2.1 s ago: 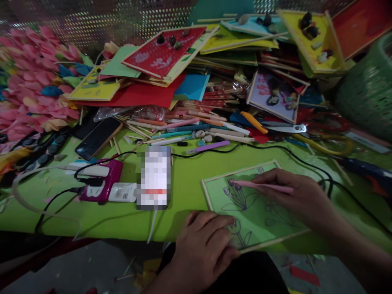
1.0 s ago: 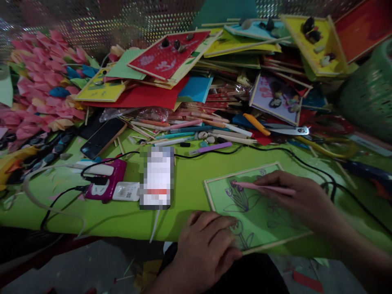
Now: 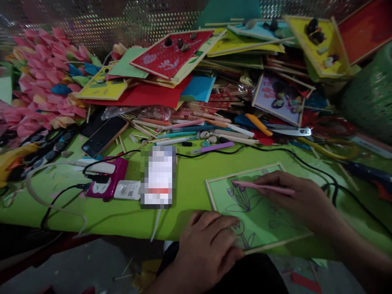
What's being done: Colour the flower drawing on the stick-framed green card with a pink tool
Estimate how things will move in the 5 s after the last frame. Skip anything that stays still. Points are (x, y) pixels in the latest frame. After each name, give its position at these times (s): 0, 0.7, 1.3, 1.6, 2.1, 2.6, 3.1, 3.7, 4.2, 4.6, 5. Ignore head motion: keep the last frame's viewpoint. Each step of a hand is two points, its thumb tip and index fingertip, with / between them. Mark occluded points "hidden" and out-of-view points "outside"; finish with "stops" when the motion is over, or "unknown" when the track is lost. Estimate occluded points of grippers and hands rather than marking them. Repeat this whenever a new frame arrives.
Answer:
pink colouring pen: (265, 187) (271, 188) (270, 190) (270, 190) (270, 191) (268, 190) (269, 190) (267, 190) (278, 184) (317, 198) (273, 192)
right hand: (256, 188)/(254, 187) (259, 189)/(259, 187) (259, 191)/(259, 190) (258, 191)/(259, 191) (258, 192)/(259, 191) (257, 190)/(257, 190) (257, 190)/(257, 189) (256, 191)/(255, 190) (271, 190)/(272, 184) (300, 200)/(309, 191) (264, 193)/(263, 188)

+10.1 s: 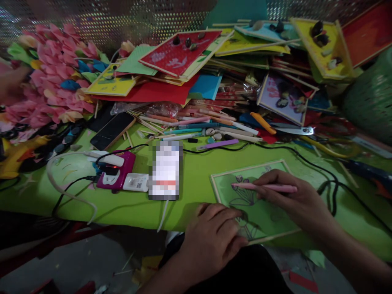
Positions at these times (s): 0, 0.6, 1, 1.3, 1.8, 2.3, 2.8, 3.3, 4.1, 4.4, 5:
pink colouring pen: (266, 187) (269, 189) (268, 190) (269, 190) (270, 191) (271, 188) (270, 191) (272, 190) (278, 184) (276, 184) (279, 186)
right hand: (254, 189)/(256, 188) (256, 189)/(260, 189) (255, 190)/(259, 191) (255, 191)/(259, 192) (257, 191)/(260, 192) (259, 188)/(262, 189) (258, 189)/(261, 193) (259, 190)/(262, 191) (267, 182)/(268, 184) (264, 182)/(267, 184) (266, 183)/(269, 187)

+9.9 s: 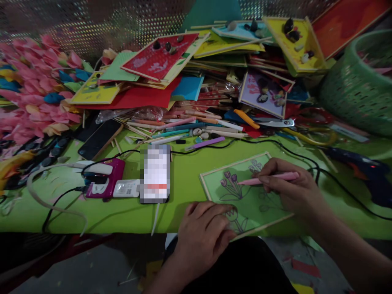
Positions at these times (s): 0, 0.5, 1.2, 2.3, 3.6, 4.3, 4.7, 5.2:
pink colouring pen: (269, 179) (270, 185) (271, 181) (262, 183) (262, 183) (264, 183) (303, 165) (307, 156)
stick-framed green card with flower drawing: (248, 196) (248, 196) (248, 196) (248, 196) (248, 196) (248, 196) (258, 199) (246, 185)
left hand: (234, 229)/(229, 225) (233, 228)/(229, 226) (233, 228)/(230, 226) (232, 227)/(229, 226) (232, 227)/(229, 227) (232, 228)/(229, 227) (215, 169)/(215, 168) (205, 170)/(201, 164)
right hand: (257, 175)/(262, 181) (256, 182)/(266, 188) (258, 178)/(264, 182) (251, 182)/(256, 185) (251, 180)/(257, 186) (252, 180)/(257, 186) (298, 162)/(299, 165) (314, 157)/(325, 160)

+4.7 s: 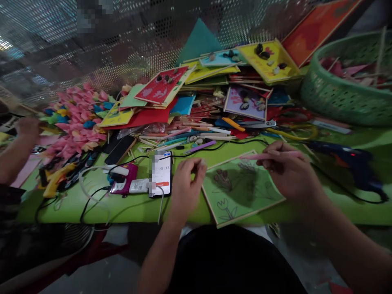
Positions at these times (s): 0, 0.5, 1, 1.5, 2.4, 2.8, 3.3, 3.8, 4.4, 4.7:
pink colouring pen: (271, 156) (278, 149) (276, 152) (286, 157) (283, 194) (256, 192) (252, 193) stops
stick-framed green card with flower drawing: (241, 188) (240, 182) (237, 174) (231, 164) (236, 177) (239, 177) stops
left hand: (203, 165)/(205, 165) (201, 169)/(198, 165) (201, 167)/(200, 166) (192, 150)/(203, 156) (200, 159)/(219, 164) (200, 162)/(223, 166) (201, 162)/(223, 165) (201, 162)/(224, 166) (201, 162)/(223, 162) (201, 162)/(222, 163)
right hand: (266, 153)/(269, 156) (283, 149)/(293, 151) (281, 150)/(277, 147) (291, 157)/(282, 152) (267, 191)/(270, 185) (246, 193)/(252, 188) (241, 194)/(246, 190) stops

